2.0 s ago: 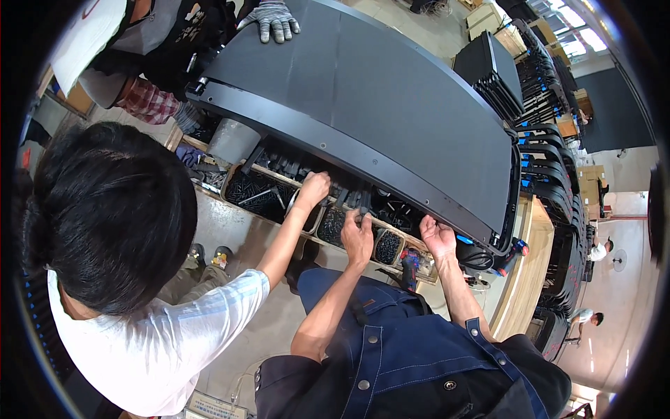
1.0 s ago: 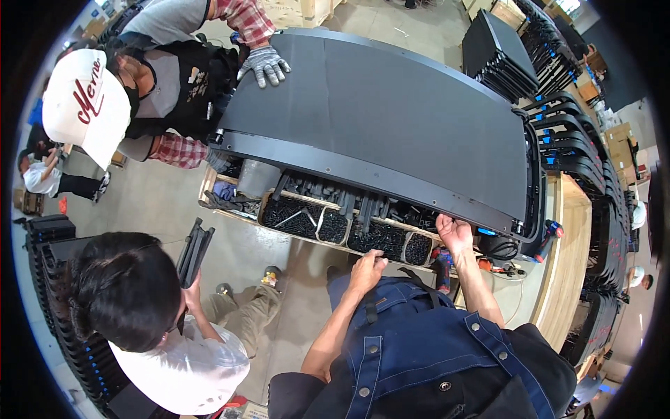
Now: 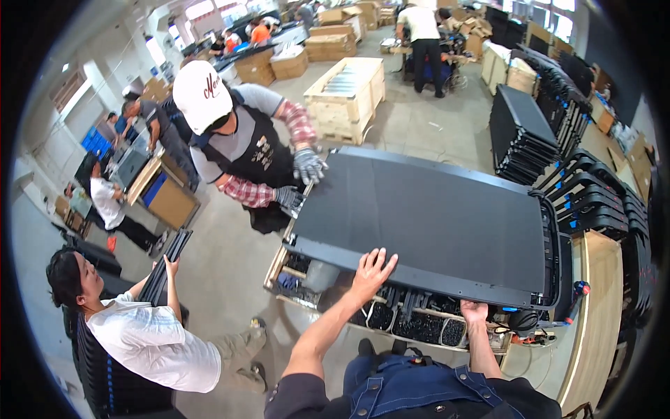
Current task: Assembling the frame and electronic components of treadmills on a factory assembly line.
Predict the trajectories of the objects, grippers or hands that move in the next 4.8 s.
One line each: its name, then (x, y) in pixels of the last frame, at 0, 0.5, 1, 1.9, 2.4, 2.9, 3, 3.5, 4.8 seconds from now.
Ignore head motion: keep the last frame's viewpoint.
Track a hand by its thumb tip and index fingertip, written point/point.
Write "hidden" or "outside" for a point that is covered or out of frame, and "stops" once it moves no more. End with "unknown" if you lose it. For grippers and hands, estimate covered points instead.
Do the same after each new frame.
black treadmill deck: (424, 225) (431, 220) (427, 220) (435, 230) (427, 231) (415, 229) (417, 228) (422, 229) (445, 236)

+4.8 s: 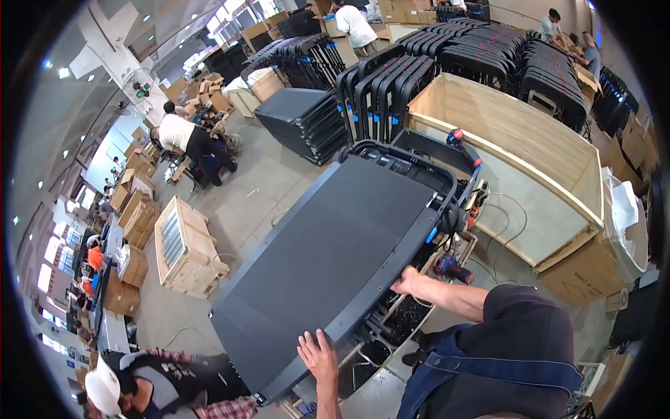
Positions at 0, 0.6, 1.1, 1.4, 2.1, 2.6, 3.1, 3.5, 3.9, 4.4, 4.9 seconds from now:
black treadmill deck: (330, 262) (306, 235) (337, 241) (359, 255) (335, 260) (341, 253) stops
blue and red cordless drill: (453, 270) (453, 270) (453, 270) (453, 270) (453, 270) (446, 264) (452, 265) (471, 260) (463, 256) (456, 250) (455, 244)
left hand: (331, 351)/(316, 331) (181, 277)/(168, 255) (218, 225)/(213, 238) (258, 241)/(256, 251) (322, 303)/(306, 295) (323, 334)/(309, 329) (431, 299)/(425, 299) (431, 299)/(427, 299) (424, 299)/(422, 296) (418, 289)/(420, 284) (413, 281)/(417, 277)
right hand: (392, 258)/(385, 260) (391, 256)/(383, 259) (393, 261)/(386, 261) (453, 306)/(447, 308) (375, 271)/(372, 268) (450, 291)/(448, 281) (452, 275)/(452, 251) (475, 257)/(465, 251) (470, 264)/(466, 261) (468, 262)/(455, 255) (467, 256)/(454, 250)

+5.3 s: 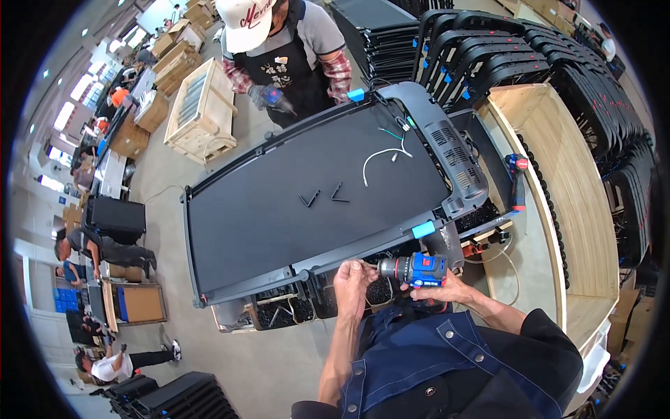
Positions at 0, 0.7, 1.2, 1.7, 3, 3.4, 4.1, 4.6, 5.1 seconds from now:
blue and red cordless drill: (422, 271) (454, 252) (463, 247) (467, 240) (422, 219) (415, 218) (431, 283) (423, 281) (421, 279)
black L-shaped bracket: (337, 194) (361, 205) (382, 233) (400, 231) hidden hidden (395, 227) stops
small black screw: (362, 263) (399, 225) (409, 221) (413, 221) hidden hidden hidden hidden hidden
left hand: (355, 262)/(363, 262) (350, 214)/(346, 204) (379, 236)/(371, 237) (395, 225)/(394, 219) (397, 223)/(396, 218) (395, 224)/(396, 216) (382, 297)/(381, 293) stops
right hand: (415, 297)/(408, 277) (433, 275)/(433, 255) (443, 273)/(442, 252) (457, 266)/(455, 246) (446, 229)/(441, 220) (442, 223)/(440, 214) (449, 293)/(435, 275) (435, 298)/(431, 281) (429, 301)/(424, 283)

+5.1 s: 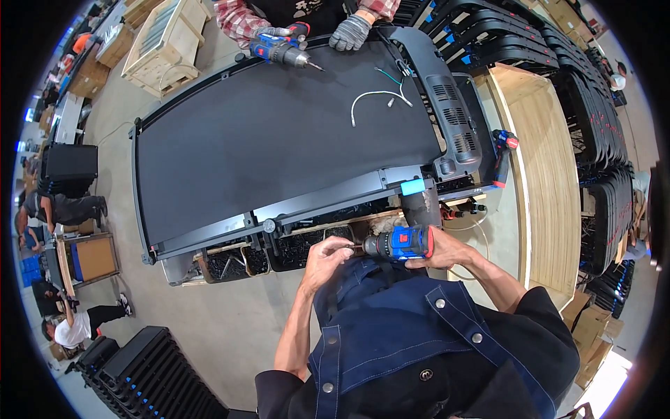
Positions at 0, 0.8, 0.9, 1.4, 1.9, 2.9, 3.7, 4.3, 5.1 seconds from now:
black treadmill deck: (298, 141) (298, 141) (298, 141) (298, 141) (298, 141) (286, 155) (297, 141) (277, 144) (257, 160)
blue and red cordless drill: (406, 243) (438, 190) (434, 182) (415, 186) (413, 186) (380, 228) hidden hidden hidden
left hand: (350, 252)/(351, 246) (400, 207)/(414, 207) (402, 197)/(417, 201) (394, 195)/(411, 202) (379, 224)/(386, 223) (283, 228)/(273, 216) (249, 244)/(242, 235) (245, 234)/(241, 232) (241, 255)/(219, 242)
right hand: (409, 268)/(404, 246) (446, 220)/(444, 198) (447, 207)/(445, 189) (441, 198)/(432, 182) (445, 187)/(417, 170) (377, 248)/(383, 239) unknown

